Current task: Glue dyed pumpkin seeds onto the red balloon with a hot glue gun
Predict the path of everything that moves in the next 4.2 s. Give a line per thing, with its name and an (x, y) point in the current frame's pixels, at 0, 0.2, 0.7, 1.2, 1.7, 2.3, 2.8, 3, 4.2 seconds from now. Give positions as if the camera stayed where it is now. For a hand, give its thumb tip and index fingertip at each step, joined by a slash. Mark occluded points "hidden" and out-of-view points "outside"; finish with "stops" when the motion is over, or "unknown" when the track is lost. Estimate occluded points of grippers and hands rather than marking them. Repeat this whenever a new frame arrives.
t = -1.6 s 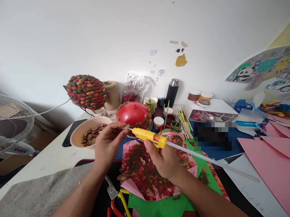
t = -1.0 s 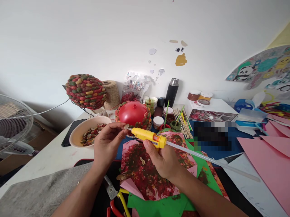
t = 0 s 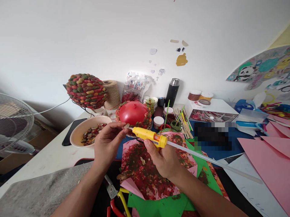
yellow hot glue gun: (150, 136) (150, 136) (150, 135) (150, 134) (150, 135) (149, 134) (150, 135) (149, 135) (145, 140)
green dyed seed shell: (127, 126) (127, 126) (127, 126) (127, 125) (128, 126) (101, 120) (119, 124) (119, 123) (123, 123)
left hand: (131, 129)/(125, 125) (131, 130)/(125, 125) (130, 129)/(125, 125) (130, 129)/(125, 126) (130, 130)/(125, 126) (104, 120)/(100, 120) (118, 125)/(118, 124) (119, 125)/(119, 124) (122, 124)/(123, 122)
right hand: (145, 140)/(151, 154) (145, 140)/(150, 154) (145, 139)/(151, 154) (145, 139)/(153, 154) (145, 138)/(152, 153) (145, 139)/(150, 151) (145, 138)/(151, 152) (145, 139)/(150, 153) (142, 144)/(145, 154)

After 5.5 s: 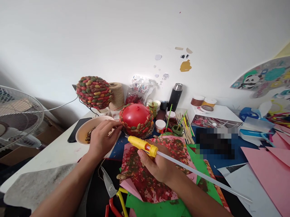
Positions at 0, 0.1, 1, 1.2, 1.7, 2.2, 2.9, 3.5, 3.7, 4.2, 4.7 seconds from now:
yellow hot glue gun: (143, 145) (143, 145) (142, 148) (141, 149) (138, 152) (136, 155) (143, 147) (152, 137) (152, 137) stops
red dyed seed shell: hidden hidden hidden hidden hidden hidden (126, 144) (140, 140) (142, 142) (142, 145) (141, 146)
left hand: (119, 125)/(122, 126) (113, 123)/(115, 123) (110, 126)/(111, 127) (111, 126)/(112, 127) (110, 125)/(113, 127) (110, 126)/(110, 129) (127, 144)/(121, 144) (145, 142)/(134, 141) (146, 145)/(135, 143) (142, 146)/(140, 146) (142, 150)/(139, 146)
right hand: (140, 150)/(142, 159) (140, 150)/(143, 160) (138, 153)/(145, 163) (137, 154)/(144, 163) (135, 155)/(139, 163) (132, 159)/(138, 165) (138, 152)/(142, 160) (144, 141)/(143, 143) (144, 141)/(142, 140) (144, 142)/(142, 143) (142, 144)/(139, 145)

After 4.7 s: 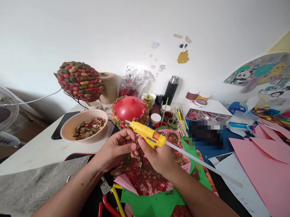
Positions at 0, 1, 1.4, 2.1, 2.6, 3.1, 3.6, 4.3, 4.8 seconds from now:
yellow hot glue gun: (148, 134) (155, 125) (159, 126) (158, 130) (148, 133) (146, 135) stops
red dyed seed shell: (136, 142) hidden hidden (123, 129) (122, 125) (120, 125) (121, 126) (123, 127) (123, 128)
left hand: (138, 146)/(134, 142) (145, 162)/(150, 136) (144, 182)/(150, 138) (122, 128)/(120, 125) (122, 126)/(117, 124) (121, 126)/(117, 123) (122, 127)/(118, 125) stops
right hand: (138, 139)/(135, 140) (157, 129)/(140, 134) (160, 129)/(142, 131) (157, 133)/(144, 140) (145, 136)/(143, 151) (143, 139)/(144, 154) stops

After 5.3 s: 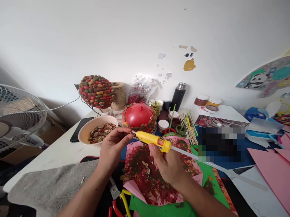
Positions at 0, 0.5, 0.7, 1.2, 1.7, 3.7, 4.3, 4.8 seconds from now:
red dyed seed shell: (132, 133) (132, 132) (132, 133) (132, 133) (131, 132) (242, 180) (223, 144) (138, 136)
left hand: (133, 134)/(129, 132) (133, 135)/(129, 132) (133, 134)/(129, 132) (133, 134)/(129, 132) (132, 134)/(129, 131) (240, 182)/(252, 181) (234, 148)/(228, 147) (139, 140)/(138, 135)

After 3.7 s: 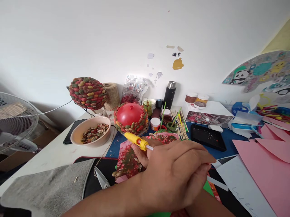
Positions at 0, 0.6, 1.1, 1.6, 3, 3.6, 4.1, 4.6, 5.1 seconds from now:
yellow hot glue gun: hidden hidden (138, 138) (136, 142) (124, 133) (121, 126) (125, 130) stops
red dyed seed shell: (210, 164) (193, 134) (121, 132) hidden hidden hidden hidden hidden hidden
left hand: (209, 166)/(217, 164) (201, 137)/(196, 136) (122, 136)/(122, 132) (128, 156)/(131, 158) (137, 144)/(136, 140) (127, 135)/(129, 145) (125, 138)/(126, 155) (126, 141)/(123, 153) (126, 141)/(126, 158)

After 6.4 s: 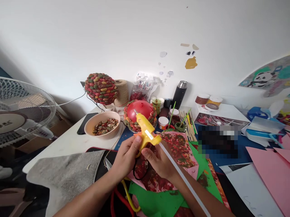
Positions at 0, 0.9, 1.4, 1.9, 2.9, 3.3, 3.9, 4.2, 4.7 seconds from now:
yellow hot glue gun: (148, 130) (160, 130) (155, 135) (153, 136) (153, 133) (150, 137) (151, 136) (157, 131) (152, 136)
red dyed seed shell: hidden hidden hidden hidden hidden hidden (138, 140) (144, 135) (140, 145)
gray cloth: (66, 175) (66, 175) (68, 186) (67, 171) (66, 161) stops
left hand: (143, 137)/(143, 151) (67, 147)/(67, 143) (71, 146)/(73, 150) (83, 146)/(83, 149) (130, 153)/(134, 153) (136, 152)/(138, 153) (140, 137)/(140, 140) (146, 133)/(144, 138) (142, 145)/(139, 146)
right hand: (141, 147)/(135, 139) (152, 136)/(145, 140) (146, 143)/(144, 154) (145, 144)/(142, 154) (144, 141)/(139, 142) (141, 145)/(135, 144) (141, 142)/(137, 143) (147, 137)/(143, 137) (144, 140)/(140, 142)

